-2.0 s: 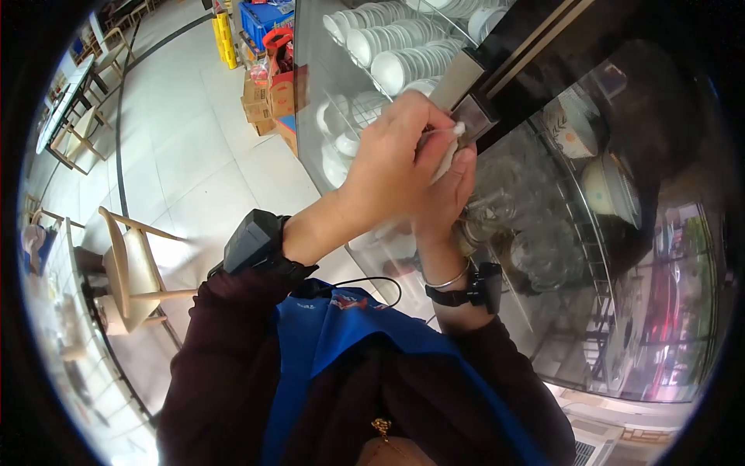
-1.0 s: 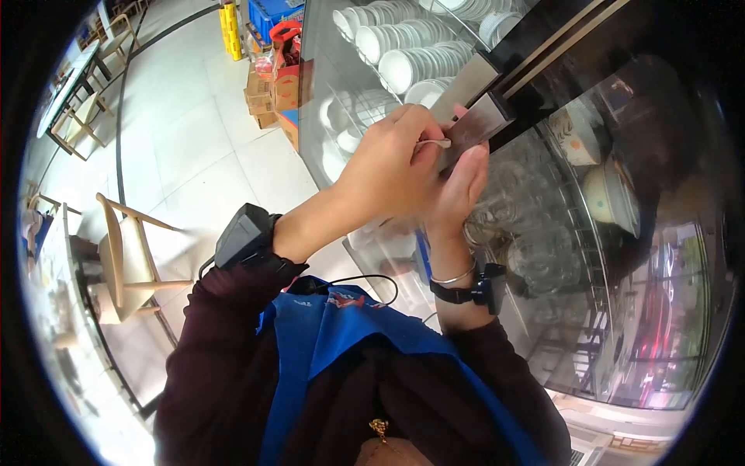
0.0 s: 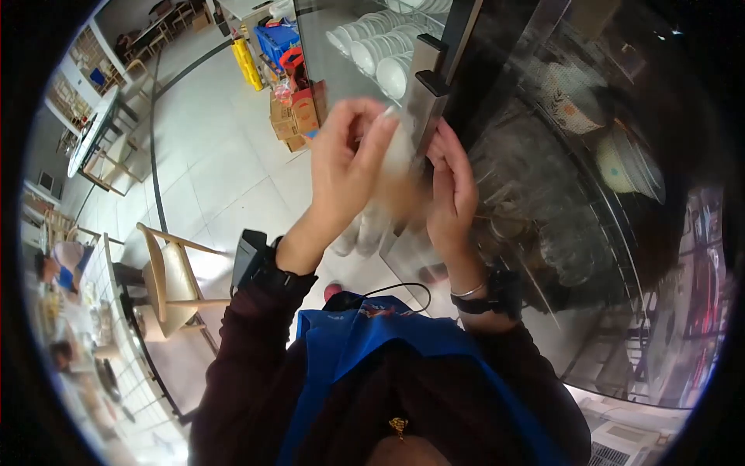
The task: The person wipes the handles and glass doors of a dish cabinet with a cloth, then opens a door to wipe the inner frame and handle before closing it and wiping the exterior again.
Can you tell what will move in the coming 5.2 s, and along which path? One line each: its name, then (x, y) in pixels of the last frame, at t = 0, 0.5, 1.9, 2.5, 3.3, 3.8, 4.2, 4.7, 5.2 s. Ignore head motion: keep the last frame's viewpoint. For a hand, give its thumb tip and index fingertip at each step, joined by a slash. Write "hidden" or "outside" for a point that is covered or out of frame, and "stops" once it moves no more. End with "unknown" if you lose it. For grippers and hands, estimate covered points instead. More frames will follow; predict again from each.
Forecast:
white cleaning cloth: (391, 163) (421, 184) (400, 238) (399, 261) (385, 227) (421, 187) (425, 170) (437, 153) (429, 163)
left hand: (390, 122)/(381, 119) (426, 128)/(412, 123) (397, 198)/(390, 201) (385, 226)/(386, 224) (401, 55)/(450, 86) (404, 59)/(437, 92) (404, 64)/(435, 94) (406, 62)/(435, 91) (406, 59)/(440, 88)
right hand: (443, 158)/(444, 124) (441, 181)/(439, 143) (433, 204)/(451, 159) (402, 257)/(403, 253) (409, 206)/(410, 200) (400, 194)/(412, 192) (411, 176)/(425, 165) (415, 167)/(430, 170) (410, 177)/(425, 181)

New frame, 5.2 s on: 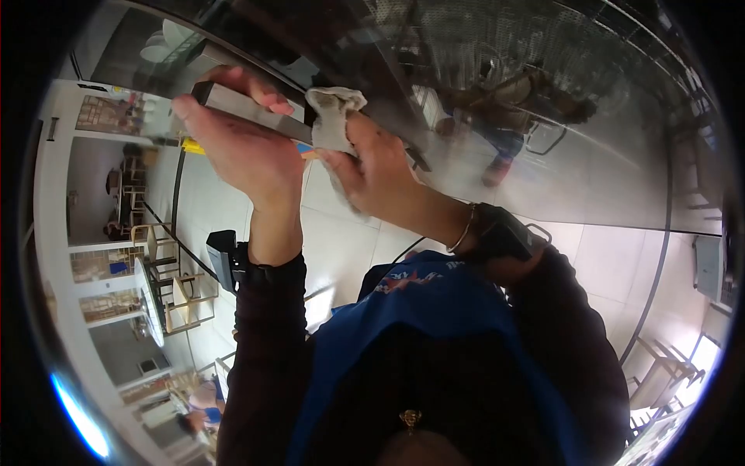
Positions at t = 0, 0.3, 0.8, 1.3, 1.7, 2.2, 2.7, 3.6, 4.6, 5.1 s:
white cleaning cloth: (332, 120) (377, 147) (396, 160) (431, 185) (433, 191) (416, 182) (436, 187) (430, 183) stops
left hand: (172, 108)/(238, 72) (177, 105)/(242, 74) (179, 94)/(247, 62) (169, 105)/(242, 75) (165, 118)/(240, 79) (176, 111)/(222, 75) (154, 104)/(195, 76) (177, 99)/(211, 78) (210, 89)/(243, 72) (204, 89)/(234, 72)
right hand: (328, 150)/(344, 139) (369, 168)/(373, 156) (388, 183)/(393, 168) (432, 197)/(437, 202) (430, 193)/(430, 198) (394, 199)/(394, 192) (409, 204)/(417, 176) (406, 185)/(409, 188) (415, 187)/(414, 186) (414, 188)/(414, 190)

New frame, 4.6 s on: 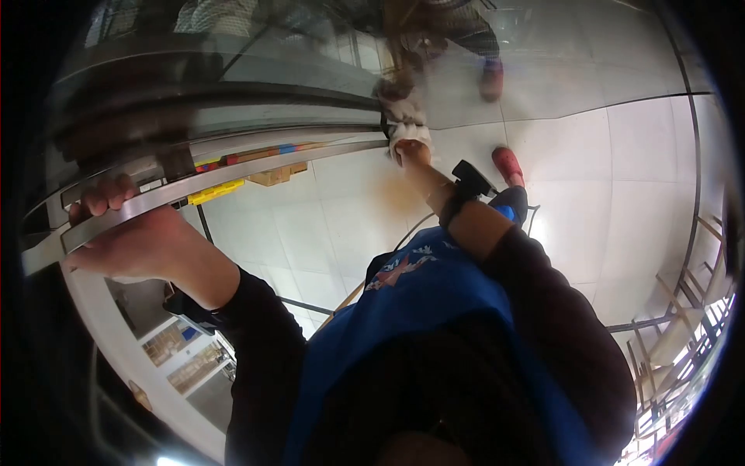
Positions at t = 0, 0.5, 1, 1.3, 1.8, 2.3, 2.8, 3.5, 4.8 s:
white cleaning cloth: (409, 136) (403, 136) (401, 136) (358, 136) (422, 135) (388, 135) stops
left hand: (66, 252)/(83, 207) (63, 255)/(79, 213) (69, 259)/(77, 222) (67, 260)/(75, 224) (69, 265)/(80, 220) (65, 252)/(81, 206) (62, 257)/(79, 209) (67, 259)/(84, 204) (68, 243)/(86, 200)
right hand: (391, 142)/(390, 142) (386, 145)/(387, 147) (385, 144)/(383, 142) (342, 155)/(347, 148) (412, 136)/(412, 141) (371, 151)/(376, 152) (376, 143)/(377, 145) (376, 140)/(380, 136) (376, 141)/(384, 137)

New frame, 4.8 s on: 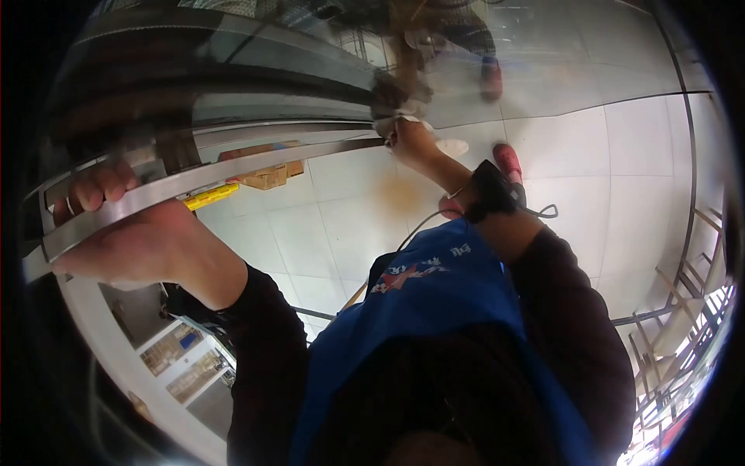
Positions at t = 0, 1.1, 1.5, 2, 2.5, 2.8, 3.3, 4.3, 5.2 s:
white cleaning cloth: (396, 128) (323, 135) (184, 167) (274, 245) (176, 232) (263, 225) (172, 262) (159, 253) (160, 238)
left hand: (52, 246)/(74, 194) (65, 258)/(76, 177) (93, 287)/(78, 236) (289, 260)/(264, 211) (171, 223)/(130, 238) (257, 211)/(250, 196) (112, 375)/(91, 359) (110, 377)/(90, 356) (126, 348)/(108, 334)
right hand: (387, 137)/(394, 134) (322, 145)/(327, 137) (208, 194)/(199, 189) (253, 236)/(255, 226) (66, 276)/(66, 218) (66, 306)/(69, 229) (161, 420)/(154, 347) (166, 459)/(140, 329) unknown

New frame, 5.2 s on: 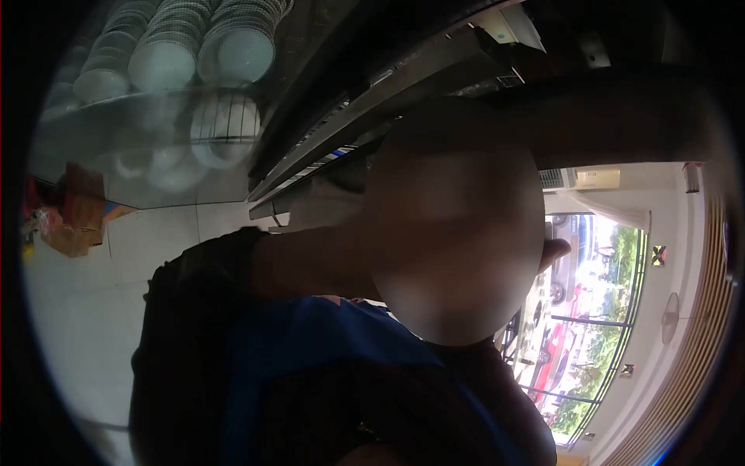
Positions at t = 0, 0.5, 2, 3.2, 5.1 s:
white cleaning cloth: (324, 204) (340, 205) (260, 259) (272, 244) (255, 237)
glass cabinet door with long metal handle: (565, 128) (546, 137) (465, 137) (418, 142) hidden
left hand: (498, 260)/(507, 242) (521, 259)/(514, 239) (370, 233)/(370, 223) (332, 214)/(324, 209) (278, 224)/(278, 226)
right hand: (576, 244)/(512, 210) (558, 248)/(514, 202) (571, 266)/(499, 213) (563, 227)/(489, 196) unknown

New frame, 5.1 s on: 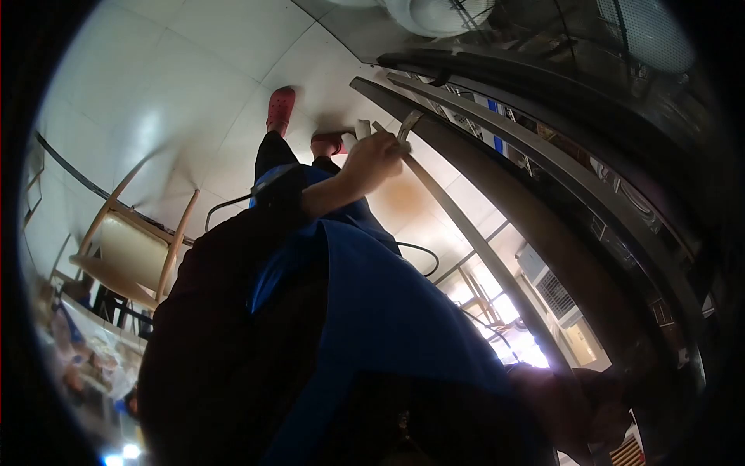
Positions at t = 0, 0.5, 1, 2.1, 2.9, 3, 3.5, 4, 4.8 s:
white cleaning cloth: (363, 134) (339, 123) (354, 146) (625, 240) hidden hidden hidden hidden hidden
glass cabinet door with long metal handle: hidden hidden (584, 282) (628, 453) (640, 434) (642, 427) (643, 419) (643, 426) (646, 424)
left hand: (404, 154)/(400, 151) (390, 138)/(385, 133) (411, 154)/(396, 150) (657, 281)/(665, 263) unknown

